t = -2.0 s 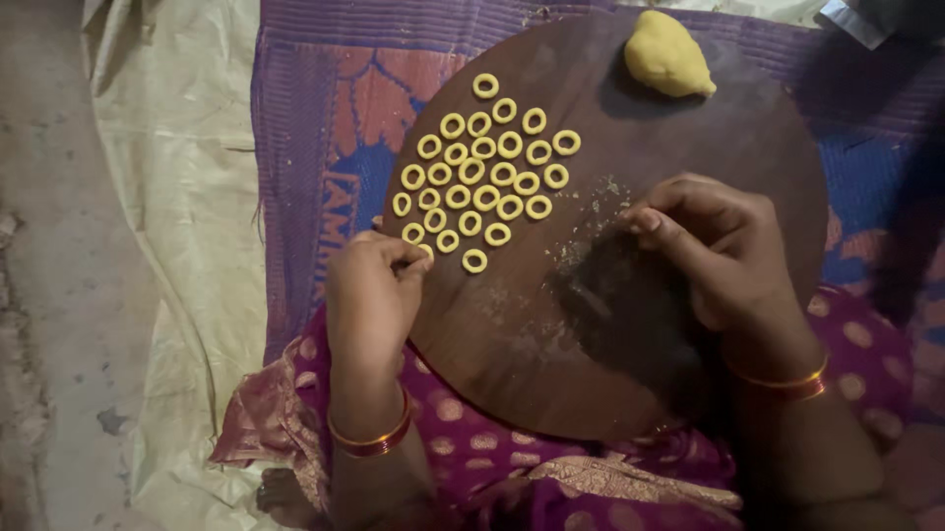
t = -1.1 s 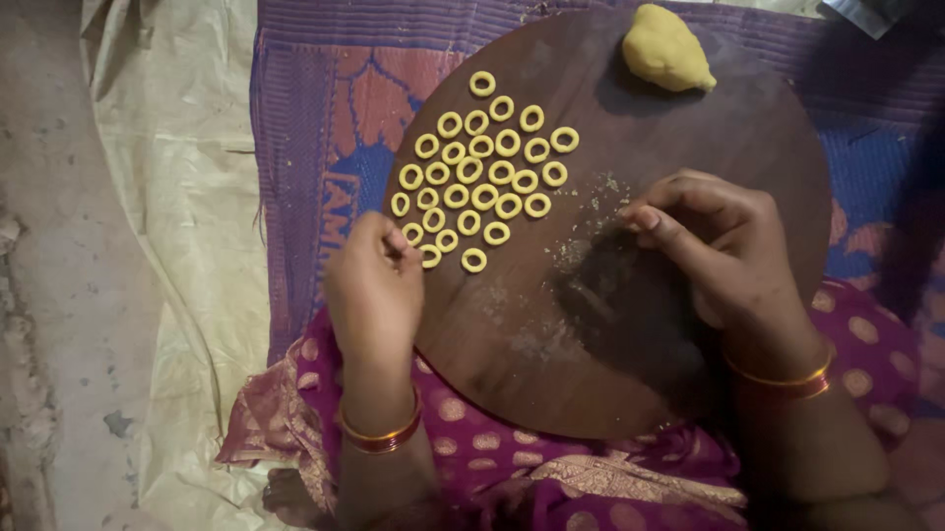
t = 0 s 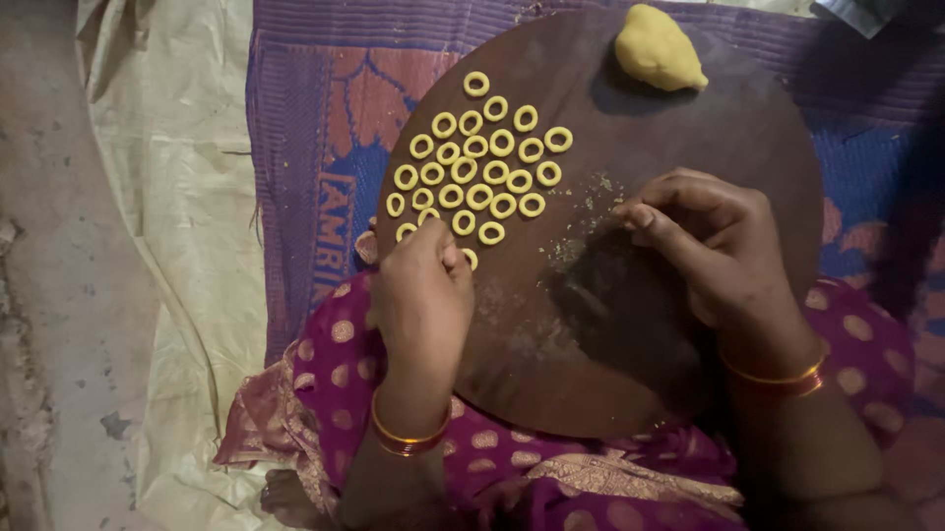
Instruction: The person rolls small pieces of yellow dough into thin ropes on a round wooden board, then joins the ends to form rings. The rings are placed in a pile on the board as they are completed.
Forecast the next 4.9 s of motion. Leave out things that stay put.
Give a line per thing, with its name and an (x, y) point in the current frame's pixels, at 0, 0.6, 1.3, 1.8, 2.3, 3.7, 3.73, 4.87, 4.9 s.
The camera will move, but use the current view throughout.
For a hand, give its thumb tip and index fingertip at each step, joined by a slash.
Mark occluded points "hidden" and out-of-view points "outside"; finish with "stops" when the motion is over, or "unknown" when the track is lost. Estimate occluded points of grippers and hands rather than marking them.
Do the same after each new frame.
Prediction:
large yellow dough lump: (657, 50) (657, 50) (653, 69) (590, 254) (580, 283) (601, 296) (597, 296) (640, 266) (644, 254)
left hand: (449, 250)/(442, 254) (398, 132)/(378, 121) (620, 103)/(653, 34) (601, 243)/(611, 221) (616, 263)/(636, 244) (632, 311)/(628, 265) (627, 304)/(625, 261) (599, 247)/(610, 205) (590, 244)/(598, 200)
right hand: (636, 214)/(622, 217) (646, 205)/(638, 213) (734, 152)/(720, 145) (638, 288)/(650, 179) (623, 306)/(629, 258) (656, 315)/(662, 262) (657, 325)/(672, 260) (649, 253)/(669, 208) (650, 248)/(679, 199)

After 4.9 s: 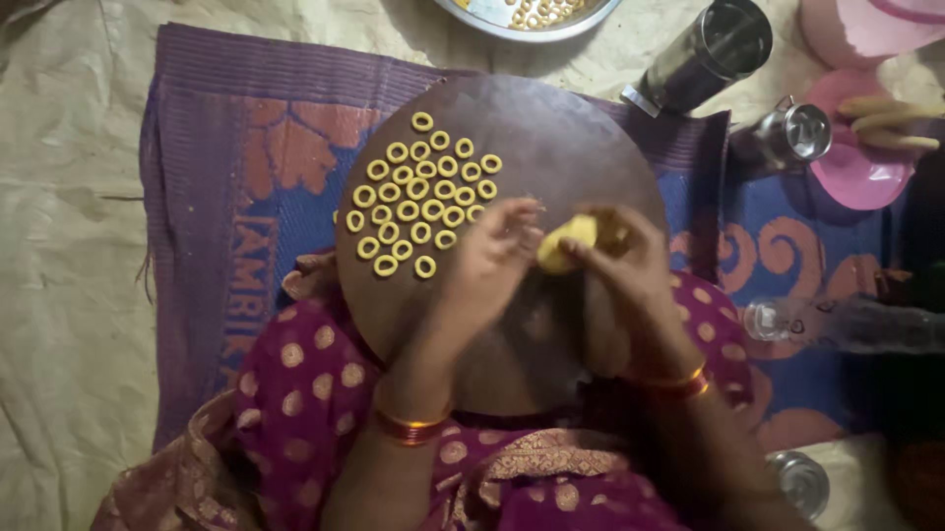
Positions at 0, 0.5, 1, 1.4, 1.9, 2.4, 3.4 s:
large yellow dough lump: (569, 243) (551, 125) (570, 124) stops
small yellow dough piece: hidden hidden (621, 184) (599, 235) (581, 261) (598, 252) hidden
left hand: (534, 238)/(534, 207) (331, 187)/(331, 198) (344, 182)/(358, 196) (331, 166)/(353, 196) (327, 154)/(358, 197) (328, 154)/(354, 203) (497, 232)/(539, 189)
right hand: (566, 245)/(576, 212) (564, 119)/(553, 101) (623, 152)/(615, 119) (663, 191)/(596, 198) (608, 231)/(597, 219) (599, 225)/(580, 228) (592, 222)/(582, 188)

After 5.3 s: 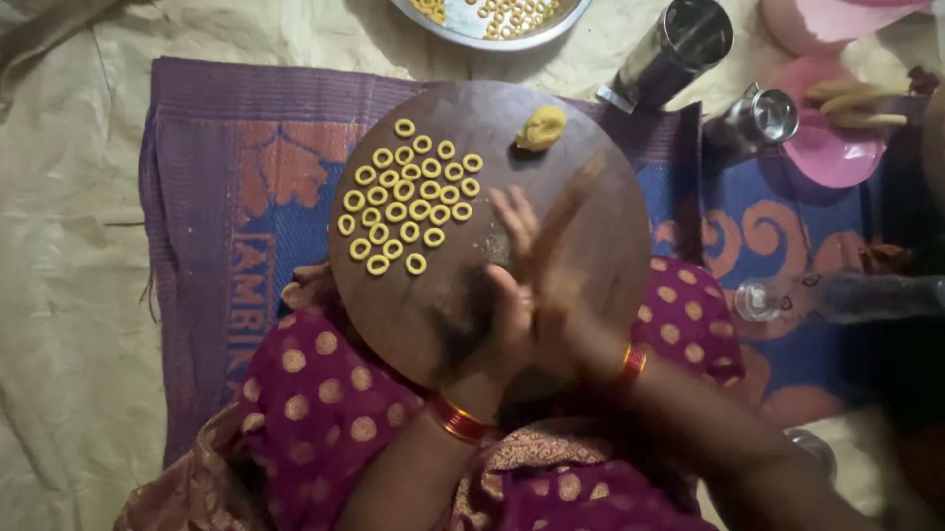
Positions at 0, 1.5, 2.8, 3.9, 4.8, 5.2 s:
small yellow dough piece: hidden hidden (504, 288) (495, 298) (544, 259) (525, 269)
left hand: (532, 235)/(524, 198) (462, 262)/(489, 184) (435, 238)/(531, 187) (419, 227)/(503, 170) (531, 258)/(539, 262) (542, 270)/(543, 262)
right hand: (541, 273)/(550, 182) (491, 313)/(507, 208) (545, 285)/(550, 203) (597, 295)/(575, 209) (555, 284)/(554, 259) (564, 274)/(567, 254)

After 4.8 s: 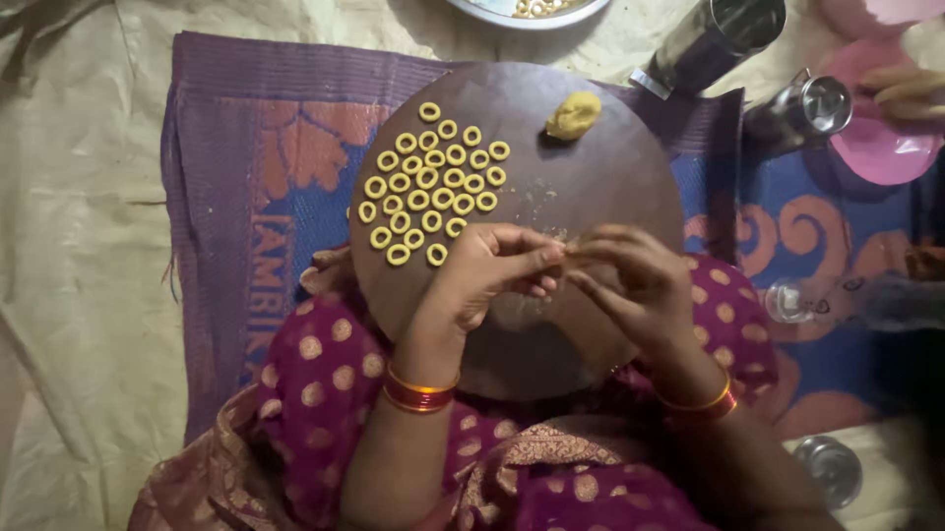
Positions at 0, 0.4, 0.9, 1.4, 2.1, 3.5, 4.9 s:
small yellow dough piece: (563, 249) (542, 258) (537, 261) (544, 265) hidden (548, 247) hidden
short yellow dough strip: hidden (603, 260) (600, 263) (605, 263) (651, 151) (611, 124) (611, 124)
left hand: (549, 248)/(558, 252) (560, 261)/(561, 251) (560, 263)/(562, 260) (568, 265)/(565, 257) (545, 239)/(556, 245) (545, 256)/(557, 226) (354, 193)/(374, 201)
right hand: (573, 276)/(574, 250) (583, 265)/(587, 244) (580, 267)/(584, 248) (594, 263)/(587, 253) (660, 143)/(628, 142) (587, 214)/(584, 194) (500, 252)/(512, 169)

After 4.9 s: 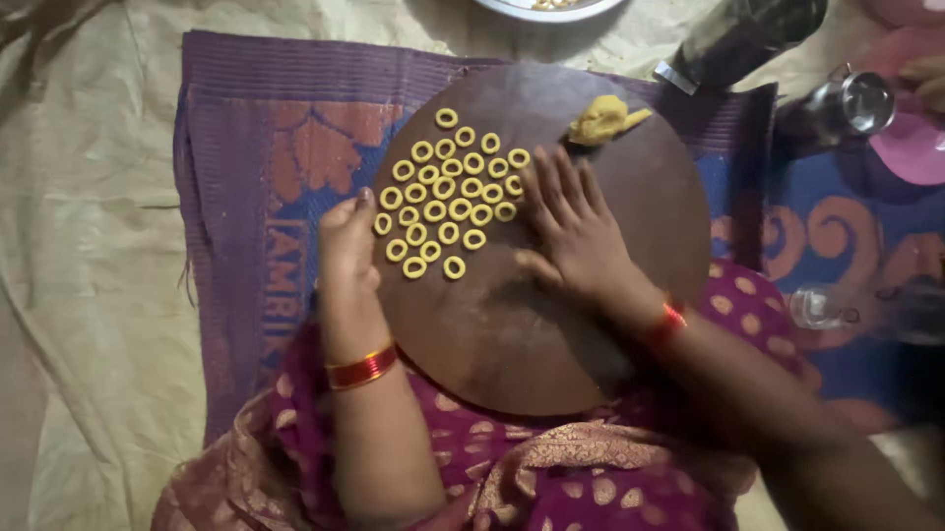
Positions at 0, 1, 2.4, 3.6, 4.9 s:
small yellow dough piece: hidden hidden (571, 240) (555, 232) (563, 265)
right hand: (516, 254)/(531, 168) (575, 344)/(571, 264) (575, 253)/(577, 189) (552, 221)/(557, 151) (553, 286)/(562, 195)

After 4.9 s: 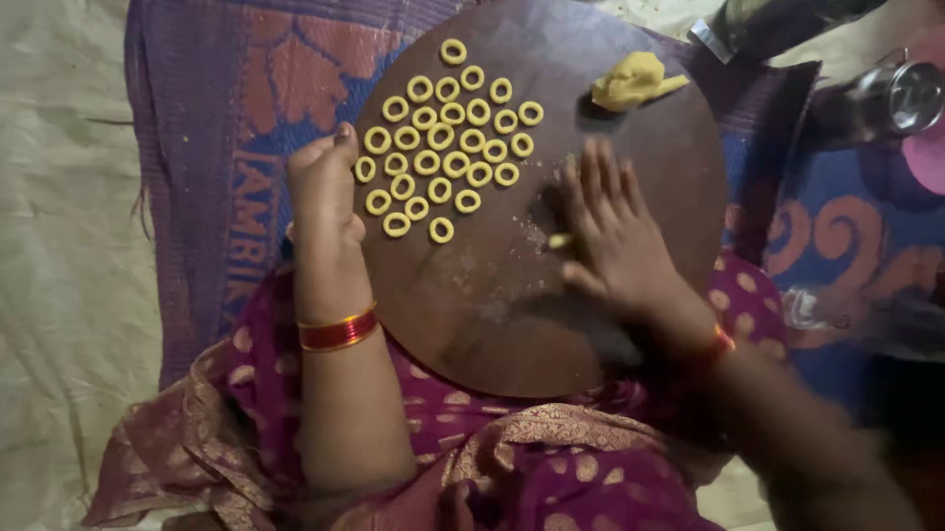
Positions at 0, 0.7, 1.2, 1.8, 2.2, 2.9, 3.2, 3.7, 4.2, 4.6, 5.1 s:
small yellow dough piece: (565, 240) (594, 260) (615, 275) (619, 238) (570, 289) (558, 275) (599, 271) (565, 276) (558, 271) (550, 241) (600, 263)
right hand: (552, 263)/(574, 159) (523, 272)/(544, 173) (530, 332)/(554, 235) (502, 257)/(506, 173) (582, 342)/(588, 257) (571, 320)/(559, 238) (555, 295)/(549, 266) (615, 273)/(616, 254) (554, 288)/(565, 204) (536, 246)/(559, 140) (563, 352)/(565, 246)

